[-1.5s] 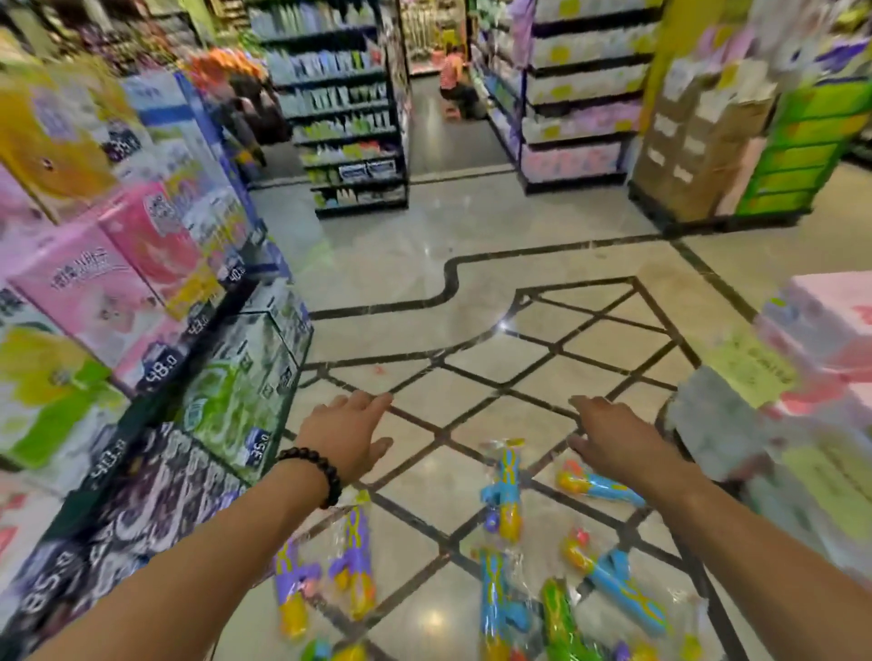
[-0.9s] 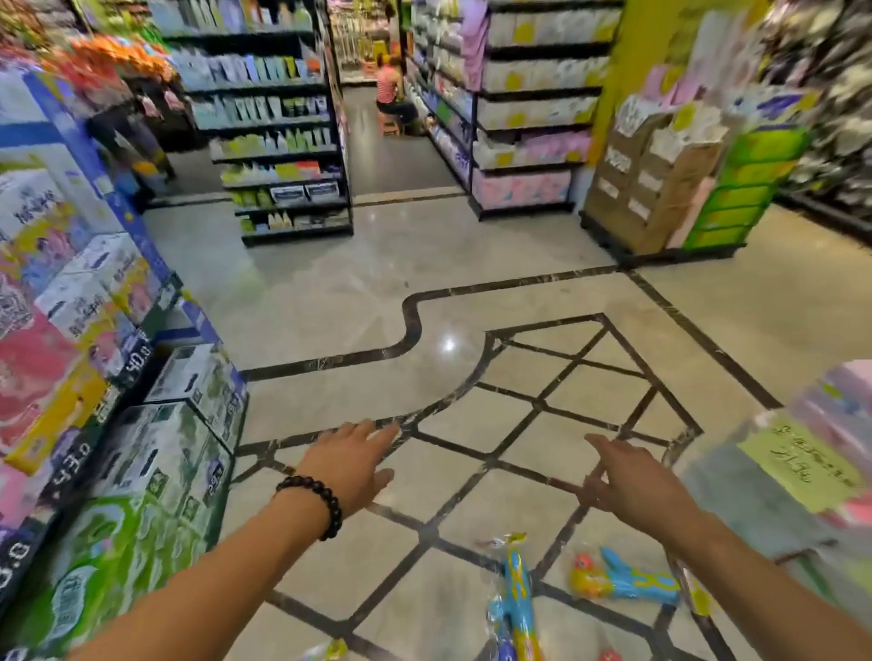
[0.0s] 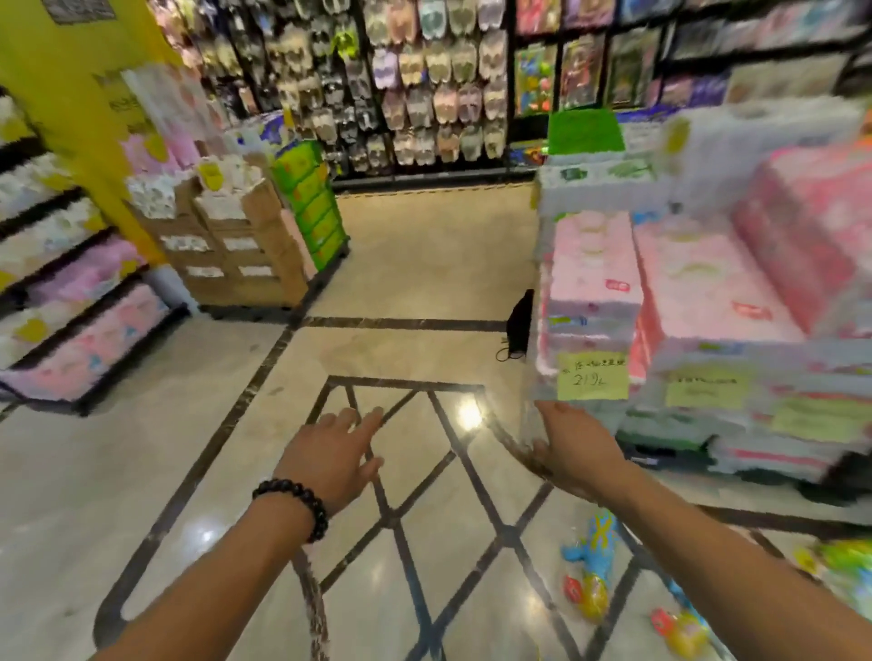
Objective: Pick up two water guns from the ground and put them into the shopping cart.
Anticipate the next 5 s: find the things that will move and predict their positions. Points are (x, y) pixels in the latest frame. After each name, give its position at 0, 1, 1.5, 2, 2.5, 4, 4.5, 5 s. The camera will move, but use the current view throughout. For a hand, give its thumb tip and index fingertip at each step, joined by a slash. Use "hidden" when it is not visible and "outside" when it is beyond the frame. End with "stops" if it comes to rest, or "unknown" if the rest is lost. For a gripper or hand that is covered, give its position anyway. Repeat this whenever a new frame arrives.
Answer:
left hand: (385, 446)/(385, 396) (535, 448)/(580, 431) (610, 452)/(650, 445) (637, 471)/(674, 464) (621, 540)/(653, 534) (570, 577)/(604, 568) stops
right hand: (535, 442)/(540, 414) (637, 643)/outside (659, 606)/(732, 635) (636, 609)/(699, 647) (604, 640)/outside outside stops

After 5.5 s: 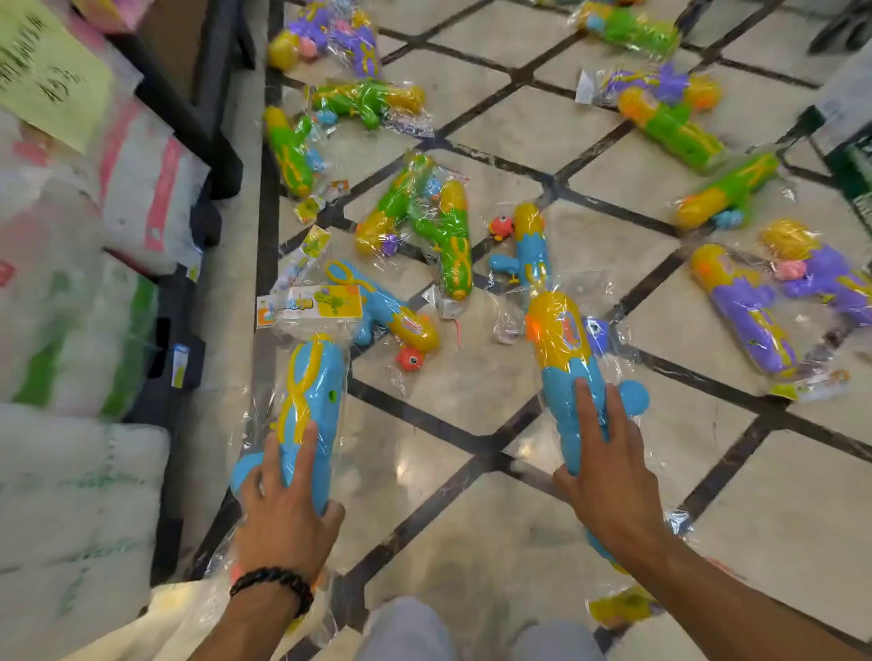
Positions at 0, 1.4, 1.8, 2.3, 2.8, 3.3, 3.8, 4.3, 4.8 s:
blue and yellow water gun with red fish: (302, 457) hidden hidden hidden hidden outside outside outside outside
blue and yellow water gun with purple fish: (578, 409) hidden hidden hidden hidden outside outside outside outside

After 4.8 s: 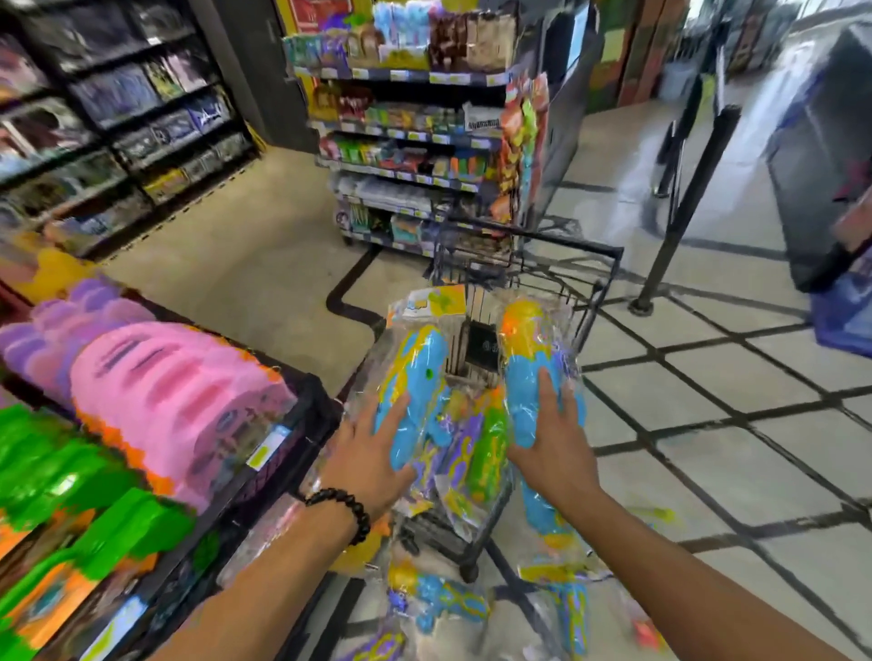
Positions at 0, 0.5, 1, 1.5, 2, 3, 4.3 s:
blue and yellow water gun with red fish: (401, 425) (423, 375) (438, 390) (436, 394) (436, 394) (436, 426) (436, 426)
blue and yellow water gun with purple fish: (534, 412) (492, 372) (485, 393) (471, 398) (469, 398) (475, 408) (475, 408)
left hand: (414, 467)/(403, 392) (435, 406)/(427, 355) (444, 415)/(443, 374) (441, 417)/(440, 383) (446, 417)/(444, 387) (444, 349)/(445, 317) outside
right hand: (509, 450)/(547, 370) (469, 392)/(503, 341) (464, 401)/(492, 370) (451, 414)/(472, 385) (451, 412)/(468, 389) (463, 356)/(476, 322) outside

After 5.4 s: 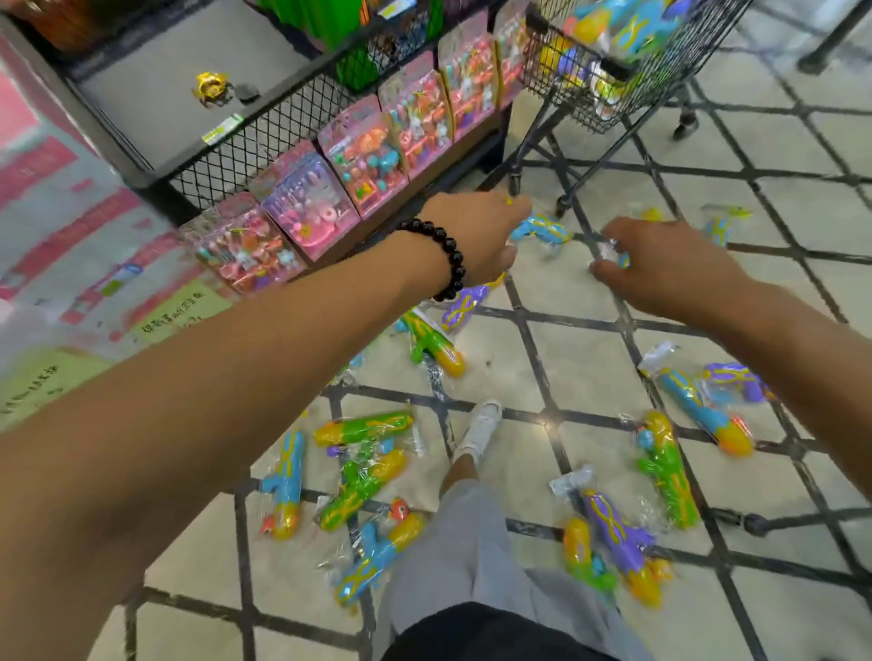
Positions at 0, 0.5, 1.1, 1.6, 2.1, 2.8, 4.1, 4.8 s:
left hand: (517, 241)/(520, 208) (490, 418)/(497, 374) outside outside unknown
right hand: (590, 264)/(604, 239) (573, 456)/(597, 409) outside unknown

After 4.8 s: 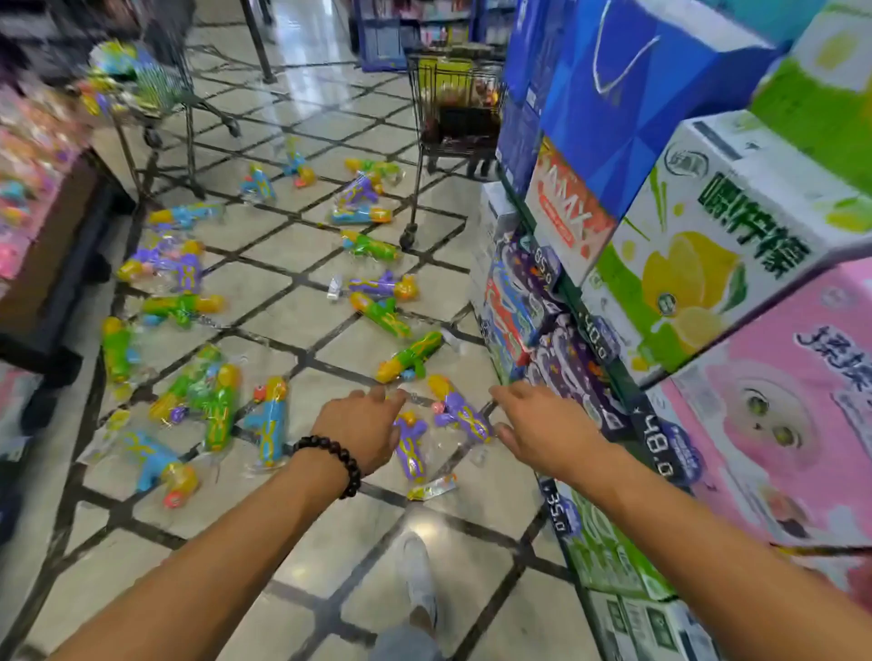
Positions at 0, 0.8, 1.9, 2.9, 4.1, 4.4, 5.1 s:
purple and yellow water gun with orange fish: (410, 450) (410, 450) (398, 445) (388, 445) (351, 392) (319, 356) (171, 221)
purple and yellow water gun with pink toy: (459, 408) (459, 408) (455, 404) (456, 406) (439, 348) (434, 287) (361, 142)
left hand: (399, 422)/(401, 392) (405, 374)/(399, 351) (410, 439)/(403, 429) (422, 446)/(406, 423) (391, 395)/(368, 364) (366, 350)/(334, 309) (227, 216)/(151, 139)
right hand: (496, 422)/(493, 388) (473, 359)/(464, 340) (457, 420)/(456, 403) (452, 425)/(454, 397) (436, 367)/(439, 331) (430, 306)/(435, 260) (337, 160)/(352, 75)

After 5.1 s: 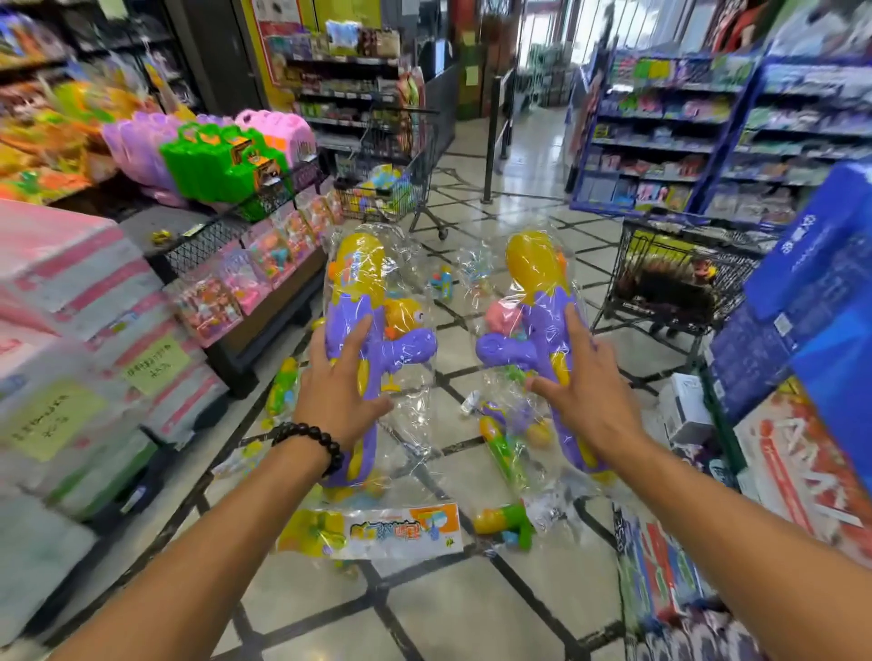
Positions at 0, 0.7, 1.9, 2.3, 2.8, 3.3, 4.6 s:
purple and yellow water gun with orange fish: (356, 354) (376, 236) (350, 144) (355, 117) (355, 113) (359, 116) (370, 167)
purple and yellow water gun with pink toy: (557, 348) (532, 230) (438, 141) (428, 120) (411, 114) (400, 119) (397, 165)
left hand: (398, 400)/(367, 320) (399, 273)/(387, 211) (364, 160)/(356, 128) (366, 131)/(360, 104) (365, 123)/(359, 103) (367, 125)/(361, 108) (374, 175)/(374, 162)
right hand: (527, 377)/(577, 304) (512, 249)/(544, 198) (426, 148)/(442, 124) (419, 126)/(432, 106) (403, 119)/(415, 104) (392, 122)/(405, 111) (388, 170)/(402, 161)

